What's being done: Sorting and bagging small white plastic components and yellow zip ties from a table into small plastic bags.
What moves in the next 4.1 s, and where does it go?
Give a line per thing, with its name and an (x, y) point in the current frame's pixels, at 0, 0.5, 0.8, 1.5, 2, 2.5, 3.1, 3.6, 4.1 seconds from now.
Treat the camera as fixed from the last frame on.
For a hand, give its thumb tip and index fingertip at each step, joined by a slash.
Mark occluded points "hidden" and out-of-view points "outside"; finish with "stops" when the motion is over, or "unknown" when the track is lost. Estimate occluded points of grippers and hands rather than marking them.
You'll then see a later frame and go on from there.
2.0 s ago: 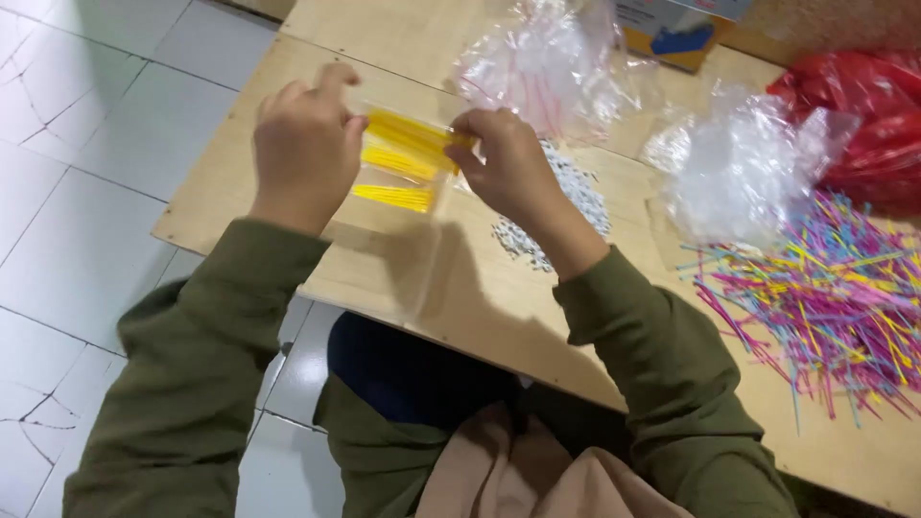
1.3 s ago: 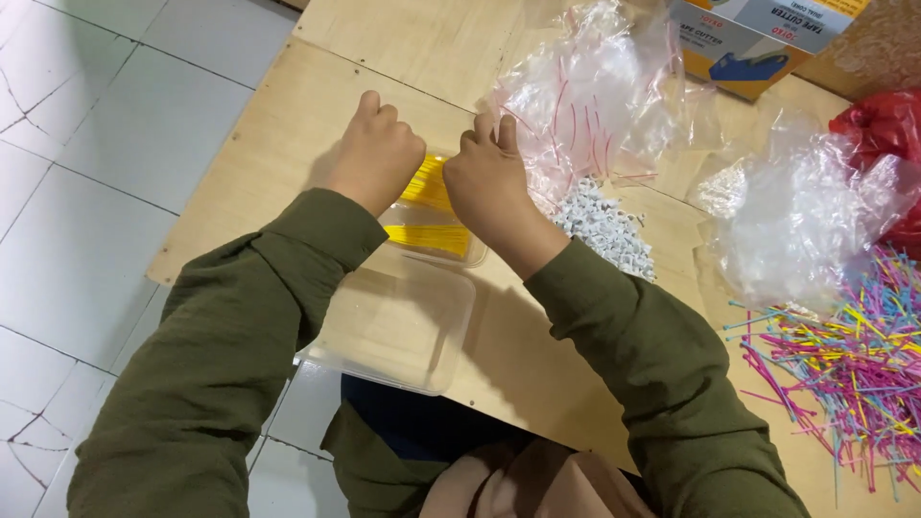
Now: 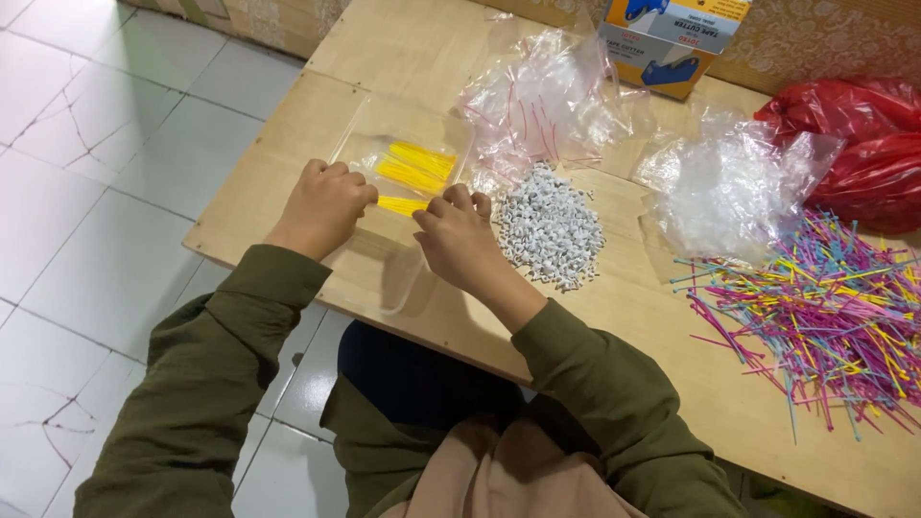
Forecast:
small white cable clip: hidden hidden hidden hidden (564, 224) (567, 231) (557, 333) (560, 346) (560, 346)
left hand: (356, 214)/(369, 199) (505, 326)/(512, 314) (530, 292)/(536, 277) (572, 229)/(571, 213) (551, 226)/(558, 220) (570, 239)/(582, 222) (549, 342)/(553, 334) (546, 311)/(562, 303) (553, 293)/(560, 275)
right hand: (422, 236)/(417, 218) (572, 225)/(569, 214) (602, 263)/(597, 242) (584, 239)/(584, 214) (571, 232)/(568, 213) (571, 232)/(577, 225) (560, 332)/(554, 327) (570, 301)/(569, 286) (577, 275)/(583, 266)

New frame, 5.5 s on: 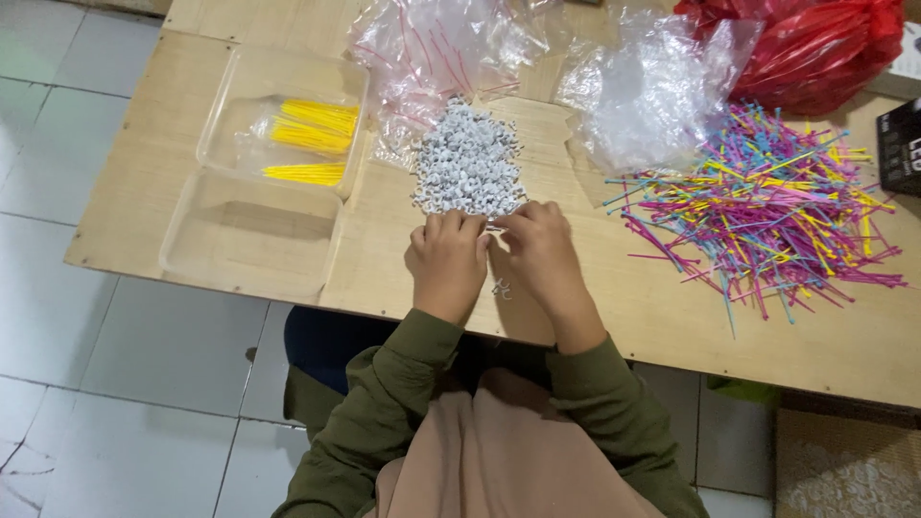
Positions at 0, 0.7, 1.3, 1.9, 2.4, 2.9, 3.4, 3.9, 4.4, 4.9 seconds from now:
small white cable clip: hidden hidden hidden hidden (523, 211) (518, 206) (517, 247) (516, 284) hidden hidden
left hand: (486, 241)/(484, 224) (475, 231)/(481, 216) (503, 279)/(504, 271) (502, 299)/(510, 293) (513, 241)/(510, 229) (503, 224)/(505, 217) (519, 251)/(516, 247) (506, 292)/(508, 286) (482, 219)/(486, 206) (483, 219)/(485, 206)
right hand: (502, 237)/(493, 228) (486, 224)/(491, 221) (509, 274)/(503, 262) (515, 290)/(515, 288) (520, 222)/(518, 201) (513, 214)/(512, 205) (521, 245)/(519, 239) (520, 280)/(516, 275) (499, 222)/(500, 216) (502, 209)/(507, 213)

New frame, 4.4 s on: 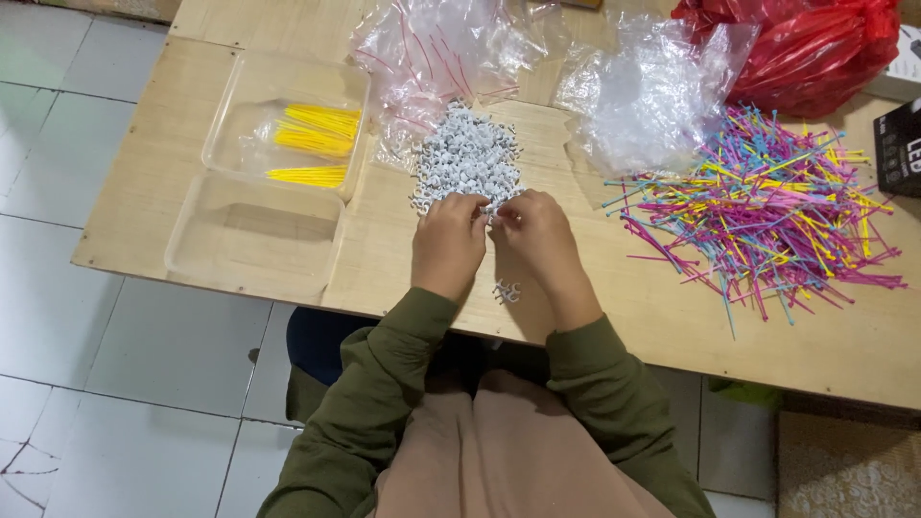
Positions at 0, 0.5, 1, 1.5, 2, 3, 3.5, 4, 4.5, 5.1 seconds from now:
left hand: (482, 220)/(486, 206) (483, 219)/(486, 207) (502, 219)/(503, 204) (496, 214)/(493, 205) (504, 298)/(511, 294) (500, 225)/(497, 227) (499, 262)/(492, 264) (506, 313)/(501, 293) (500, 300)/(499, 280) (486, 222)/(488, 204)
right hand: (499, 223)/(501, 217) (503, 210)/(507, 213) (506, 206)/(510, 194) (512, 204)/(507, 190) (511, 292)/(513, 285) (513, 223)/(518, 214) (509, 259)/(506, 250) (519, 294)/(515, 279) (510, 307)/(508, 260) (491, 212)/(491, 205)

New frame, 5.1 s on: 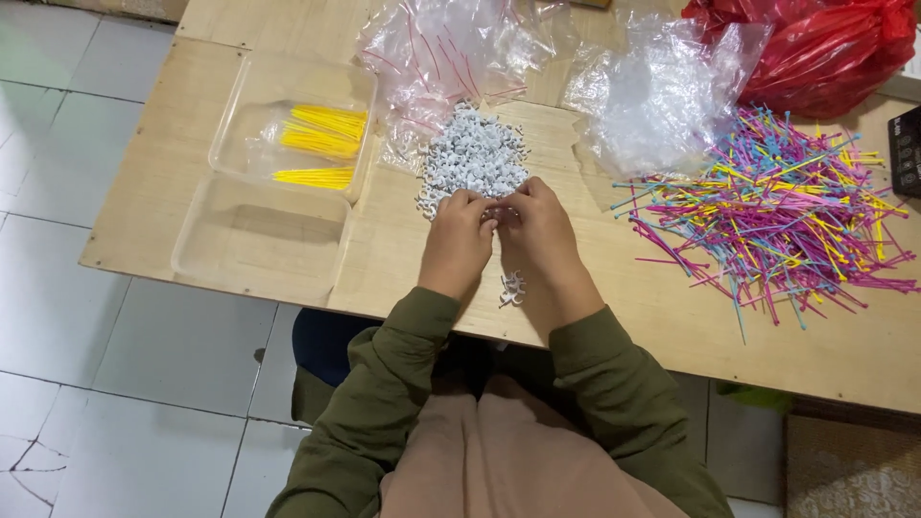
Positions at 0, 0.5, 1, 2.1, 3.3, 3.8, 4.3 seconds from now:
left hand: (494, 225)/(496, 207) (507, 256)/(507, 236) (511, 304)/(514, 298) (471, 225)/(485, 211) (512, 294)/(506, 289) (497, 270)/(494, 261) (482, 219)/(482, 208)
right hand: (498, 215)/(499, 208) (513, 232)/(510, 212) (516, 298)/(522, 294) (489, 222)/(494, 219) (514, 286)/(512, 280) (526, 265)/(523, 259) (497, 207)/(493, 204)

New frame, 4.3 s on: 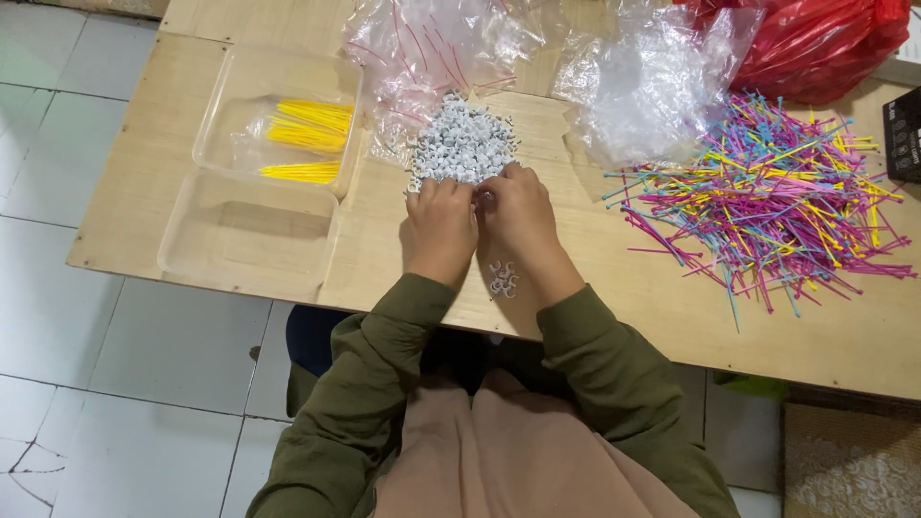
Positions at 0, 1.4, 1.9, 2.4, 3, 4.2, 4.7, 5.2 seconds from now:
left hand: (469, 210)/(469, 199) (500, 297)/(500, 289) (482, 231)/(485, 221) (466, 217)/(463, 209) (501, 240)/(498, 236) (493, 208)/(493, 196) (501, 213)/(501, 209) (506, 296)/(504, 290)
right hand: (485, 198)/(482, 195) (509, 283)/(512, 282) (516, 218)/(515, 211) (476, 204)/(474, 201) (502, 242)/(502, 224) (503, 205)/(500, 192) (507, 210)/(506, 196) (515, 287)/(510, 283)

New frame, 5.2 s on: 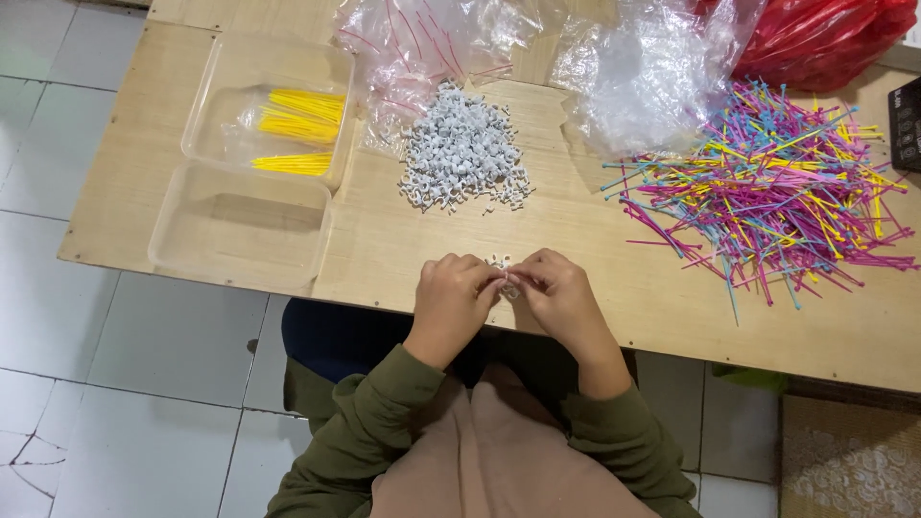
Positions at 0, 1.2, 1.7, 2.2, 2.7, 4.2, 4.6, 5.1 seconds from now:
left hand: (503, 287)/(501, 281) (467, 201)/(468, 186) (501, 272)/(499, 268) (470, 240)/(471, 234) (453, 199)/(453, 194) (498, 295)/(495, 277) (460, 232)/(459, 219) (450, 204)/(449, 195)
right hand: (513, 278)/(507, 273) (473, 187)/(475, 185) (508, 262)/(507, 259) (501, 235)/(498, 226) (466, 198)/(465, 196) (509, 281)/(504, 275) (488, 224)/(483, 214) (462, 198)/(458, 193)

